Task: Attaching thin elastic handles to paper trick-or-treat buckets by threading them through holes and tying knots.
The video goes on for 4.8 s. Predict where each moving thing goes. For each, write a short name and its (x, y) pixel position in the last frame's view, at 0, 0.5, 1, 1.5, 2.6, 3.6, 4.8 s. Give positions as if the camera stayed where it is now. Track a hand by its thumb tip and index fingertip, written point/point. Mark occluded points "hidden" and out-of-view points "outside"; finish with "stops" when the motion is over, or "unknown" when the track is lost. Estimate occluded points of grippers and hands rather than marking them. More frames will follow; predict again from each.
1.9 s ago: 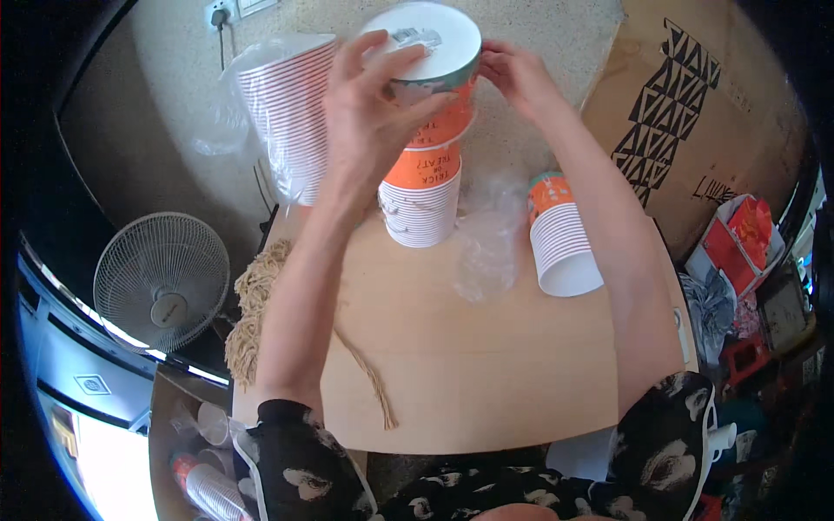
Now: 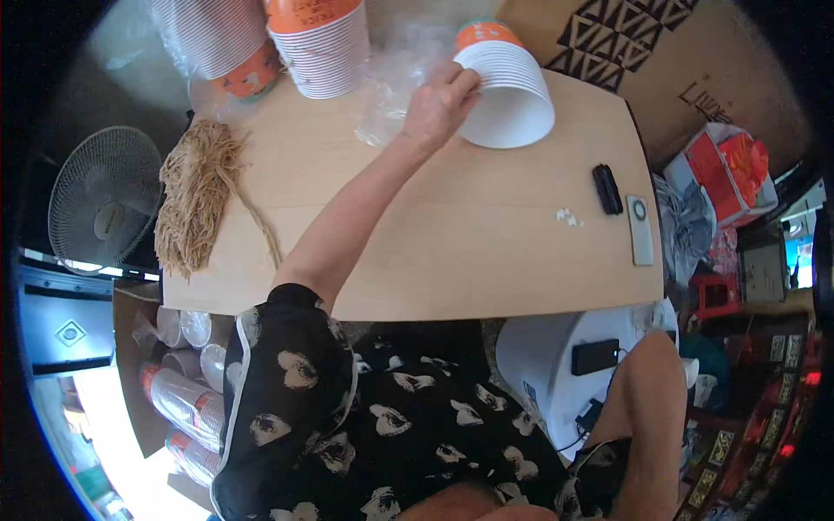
orange trick-or-treat paper bucket: (506, 115) (540, 130) (529, 139) (509, 242) (374, 184) (383, 180) (383, 180)
thin tan elastic string: hidden hidden hidden hidden hidden (390, 331) (431, 282)
left hand: (489, 95)/(484, 85) (490, 108)/(506, 93) (502, 118)/(525, 96) (436, 194)/(445, 158) (264, 206)/(261, 210) (387, 345)/(383, 339) (401, 316)/(402, 297)

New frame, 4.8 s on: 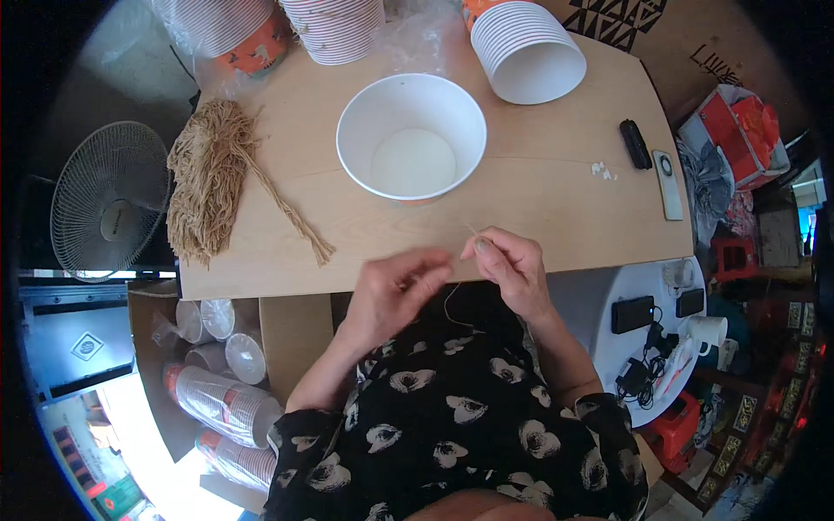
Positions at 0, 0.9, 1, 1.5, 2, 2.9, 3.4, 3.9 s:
orange trick-or-treat paper bucket: (412, 139) (412, 139) (405, 137) (413, 134) (421, 139) (430, 133) (402, 154) (428, 167)
thin tan elastic string: (477, 241) (474, 251) (465, 242) (447, 215) (459, 219) (474, 204) (470, 202) (492, 198)
left hand: (448, 281)/(445, 261) (406, 207)/(411, 179) (404, 201)/(417, 174) (417, 189)/(429, 160) (427, 207)/(441, 175) (460, 194)/(457, 189) (446, 228)/(438, 199) (476, 181)/(472, 186)
right hand: (480, 244)/(468, 259) (471, 251)/(475, 246) (462, 243)/(469, 239) (443, 215)/(446, 211) (445, 214)/(450, 211) (474, 207)/(477, 194) (482, 194)/(477, 188) (503, 213)/(500, 191)

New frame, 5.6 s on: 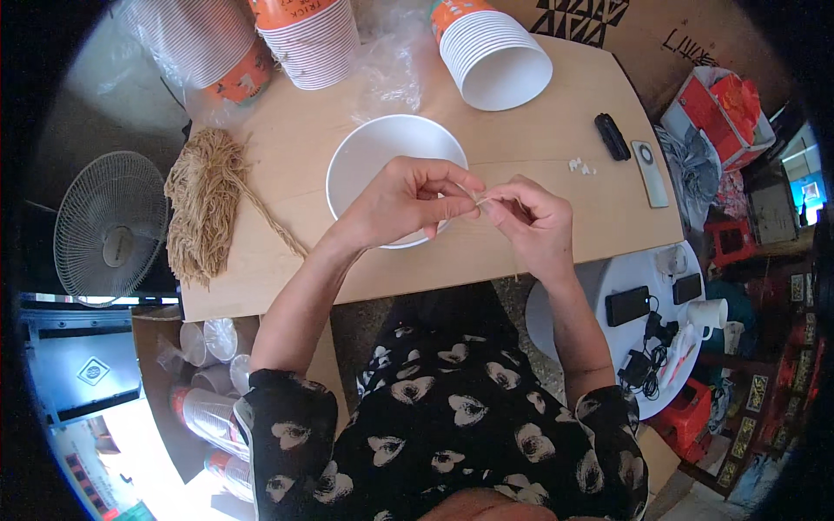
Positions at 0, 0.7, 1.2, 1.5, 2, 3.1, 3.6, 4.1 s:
left hand: (470, 206)/(478, 189) (468, 202)/(469, 202) (467, 208)/(472, 202) (470, 205)/(475, 204) (468, 203)/(470, 204) (467, 212)/(471, 209) (468, 210)/(469, 209) (464, 211)/(468, 200)
right hand: (488, 207)/(488, 197) (479, 213)/(482, 212) (488, 199)/(482, 205) (494, 199)/(480, 209) (482, 208)/(480, 197) (479, 214)/(480, 213) (483, 204)/(477, 200) (480, 212)/(479, 207)

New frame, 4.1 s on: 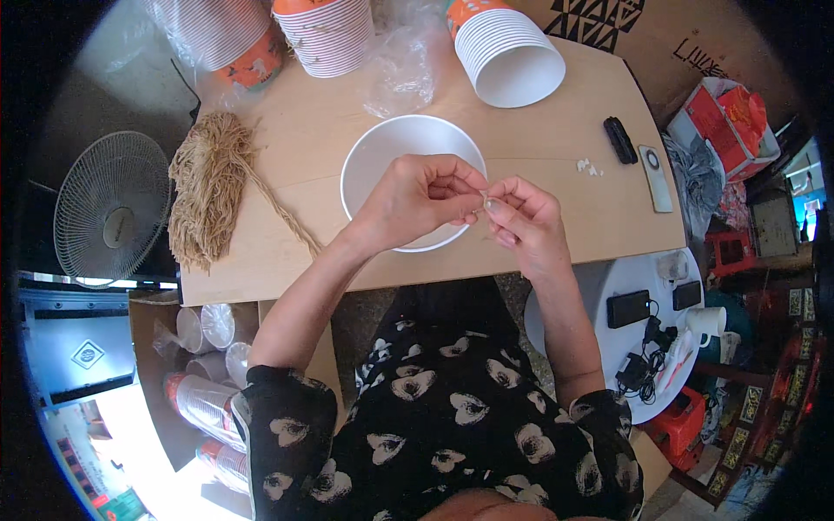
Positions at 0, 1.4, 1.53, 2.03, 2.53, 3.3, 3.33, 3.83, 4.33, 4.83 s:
orange trick-or-treat paper bucket: (413, 180) (413, 180) (413, 180) (413, 180) (413, 180) (405, 158) (397, 159) (366, 143) stops
thin tan elastic string: (483, 204) (494, 207) (496, 208) (497, 207) (513, 225) (452, 264) (458, 268) (435, 238) (383, 224) (376, 218)
left hand: (476, 202)/(480, 191) (484, 209)/(486, 196) (484, 214)/(489, 199) (483, 216)/(486, 213) (477, 231)/(482, 224) (354, 134)/(361, 101) (352, 126)/(365, 96) (457, 202)/(473, 163) (438, 291)/(439, 284) (429, 270)/(433, 269)
right hand: (492, 204)/(490, 200) (504, 192)/(502, 187) (508, 189)/(505, 185) (498, 211)/(501, 202) (538, 226)/(545, 225) (534, 312)/(539, 311) (539, 315)/(544, 314) (473, 284)/(470, 285) (473, 286)/(478, 286) (455, 273)/(449, 250)

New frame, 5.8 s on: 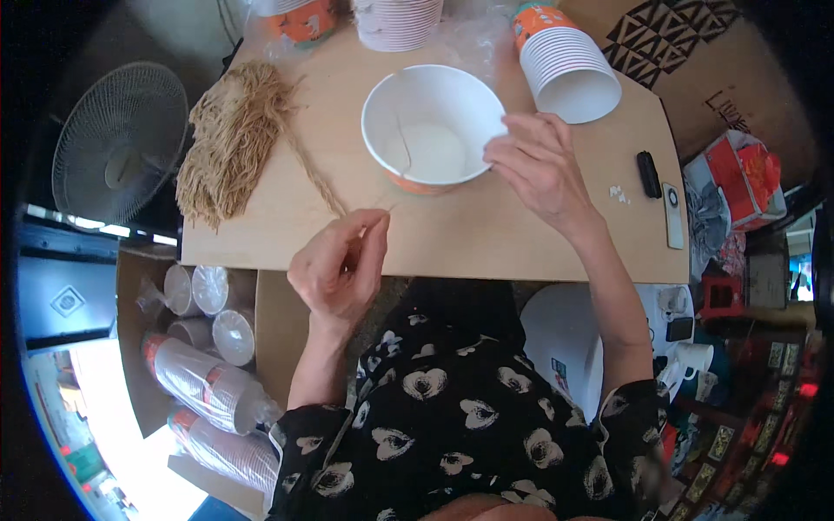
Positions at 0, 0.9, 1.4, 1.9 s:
orange trick-or-treat paper bucket: (433, 129) (462, 139) stops
thin tan elastic string: (408, 159) (434, 153) stops
left hand: (383, 223)/(379, 214) (437, 207)/(433, 204) (442, 202)/(435, 199) (442, 201)/(440, 190)
right hand: (499, 167)/(492, 154) (479, 197)/(475, 186) (479, 198)/(476, 184) (463, 179)/(452, 173)

